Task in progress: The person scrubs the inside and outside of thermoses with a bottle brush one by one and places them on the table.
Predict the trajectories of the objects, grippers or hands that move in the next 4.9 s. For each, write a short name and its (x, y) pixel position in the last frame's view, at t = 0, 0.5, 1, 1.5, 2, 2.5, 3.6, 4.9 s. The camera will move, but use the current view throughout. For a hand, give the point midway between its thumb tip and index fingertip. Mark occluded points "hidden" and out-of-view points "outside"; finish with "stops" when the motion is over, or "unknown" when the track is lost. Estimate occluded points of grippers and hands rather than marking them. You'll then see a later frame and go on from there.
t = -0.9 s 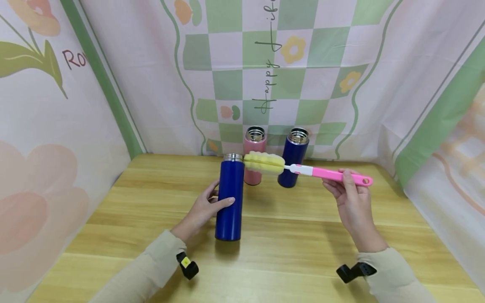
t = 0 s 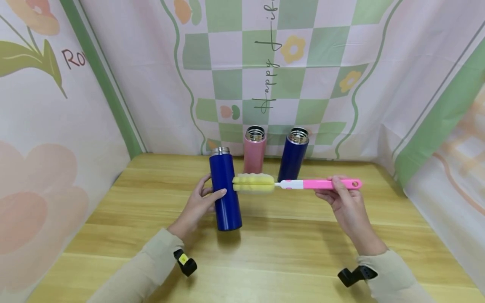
pink-handled bottle brush with yellow sponge: (298, 184) (296, 199) (296, 204) (296, 198) (297, 189) (303, 177) (299, 177) (299, 202)
left hand: (228, 180) (224, 178) (223, 179) (227, 183) (233, 188) (235, 191) (231, 183) (222, 178)
right hand: (340, 181) (338, 188) (336, 190) (336, 185) (337, 180) (346, 175) (342, 177) (339, 189)

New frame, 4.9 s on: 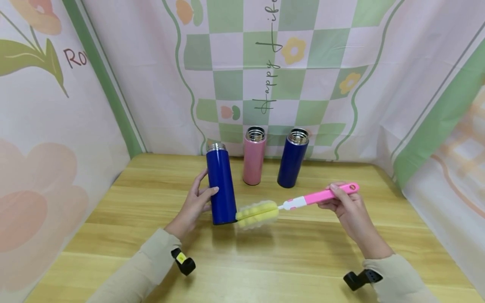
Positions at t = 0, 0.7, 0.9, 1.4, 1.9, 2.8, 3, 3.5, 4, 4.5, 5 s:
blue thermos: (221, 184) (222, 190) (222, 191) (226, 196) (228, 198) (225, 190) (223, 188) (220, 184) (220, 182) stops
pink-handled bottle brush with yellow sponge: (299, 202) (295, 195) (296, 189) (299, 181) (302, 173) (298, 185) (298, 189) (299, 199) (301, 209) (293, 210) (276, 213)
left hand: (222, 178) (227, 183) (228, 185) (233, 189) (235, 189) (230, 182) (228, 180) (225, 176) stops
right hand: (339, 190) (335, 184) (336, 182) (342, 177) (345, 174) (341, 180) (341, 182) (342, 186) (340, 191) (333, 193) (315, 196)

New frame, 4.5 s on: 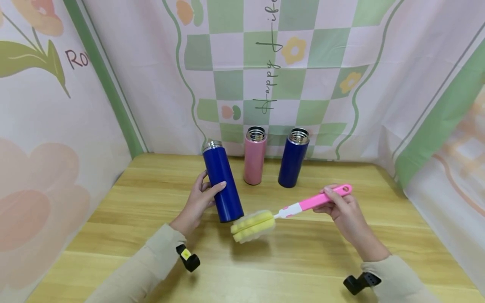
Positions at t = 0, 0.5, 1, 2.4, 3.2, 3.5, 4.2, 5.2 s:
blue thermos: (222, 182) (224, 182) (223, 182) (223, 181) (221, 181) (221, 178) (217, 164) (214, 156)
pink-handled bottle brush with yellow sponge: (293, 210) (277, 213) (278, 211) (277, 213) (285, 210) (285, 210) (293, 206) (295, 208)
left hand: (226, 175) (228, 174) (226, 174) (227, 175) (225, 174) (227, 171) (225, 161) (222, 155)
right hand: (333, 192) (315, 196) (315, 195) (314, 199) (324, 195) (324, 197) (333, 196) (335, 196)

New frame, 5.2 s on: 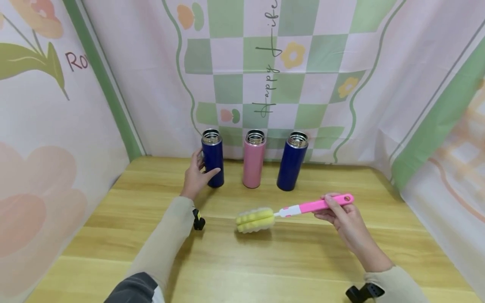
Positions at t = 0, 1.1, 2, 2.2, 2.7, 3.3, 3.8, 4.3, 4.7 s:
pink thermos: (254, 159) (254, 159) (254, 159) (254, 159) (252, 160) (250, 163) (245, 169) (245, 176) (240, 180)
pink-handled bottle brush with yellow sponge: (295, 210) (298, 209) (309, 211) (310, 212) (311, 212) (314, 209) (317, 207) (320, 204) (324, 201)
left hand: (221, 158) (219, 160) (257, 160) (261, 158) (261, 159) (259, 161) (255, 168) (254, 176) (250, 180)
right hand: (334, 199) (337, 198) (348, 200) (349, 200) (350, 200) (354, 197) (360, 196) (364, 195) (367, 193)

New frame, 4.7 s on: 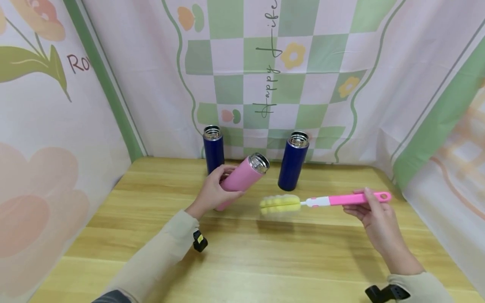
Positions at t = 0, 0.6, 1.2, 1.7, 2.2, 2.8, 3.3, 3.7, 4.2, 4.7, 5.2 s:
pink thermos: (241, 180) (241, 188) (241, 197) (243, 198) (242, 196) (244, 197) (244, 196) (244, 196) (247, 196) (250, 197) (244, 197)
pink-handled bottle brush with yellow sponge: (325, 201) (336, 195) (339, 193) (333, 194) (325, 191) (312, 190) (302, 190) (297, 190) (279, 194) (278, 196) (287, 192)
left hand: (251, 180) (248, 190) (248, 198) (250, 199) (249, 198) (251, 199) (251, 198) (251, 197) (254, 198) (257, 199) (251, 199)
right hand: (369, 193) (384, 188) (389, 186) (379, 188) (369, 185) (354, 182) (344, 181) (338, 181) (320, 185) (309, 189) (327, 183)

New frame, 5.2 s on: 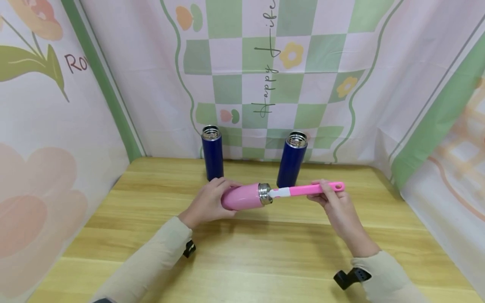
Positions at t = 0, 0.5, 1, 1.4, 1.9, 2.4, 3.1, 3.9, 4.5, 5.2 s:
pink-handled bottle brush with yellow sponge: (285, 192) (298, 188) (302, 187) (302, 188) (303, 190) (299, 191) (291, 192) (278, 194) (284, 192) (298, 188)
right hand: (325, 183) (339, 178) (344, 177) (345, 178) (345, 180) (339, 182) (332, 183) (308, 188) (322, 185) (339, 178)

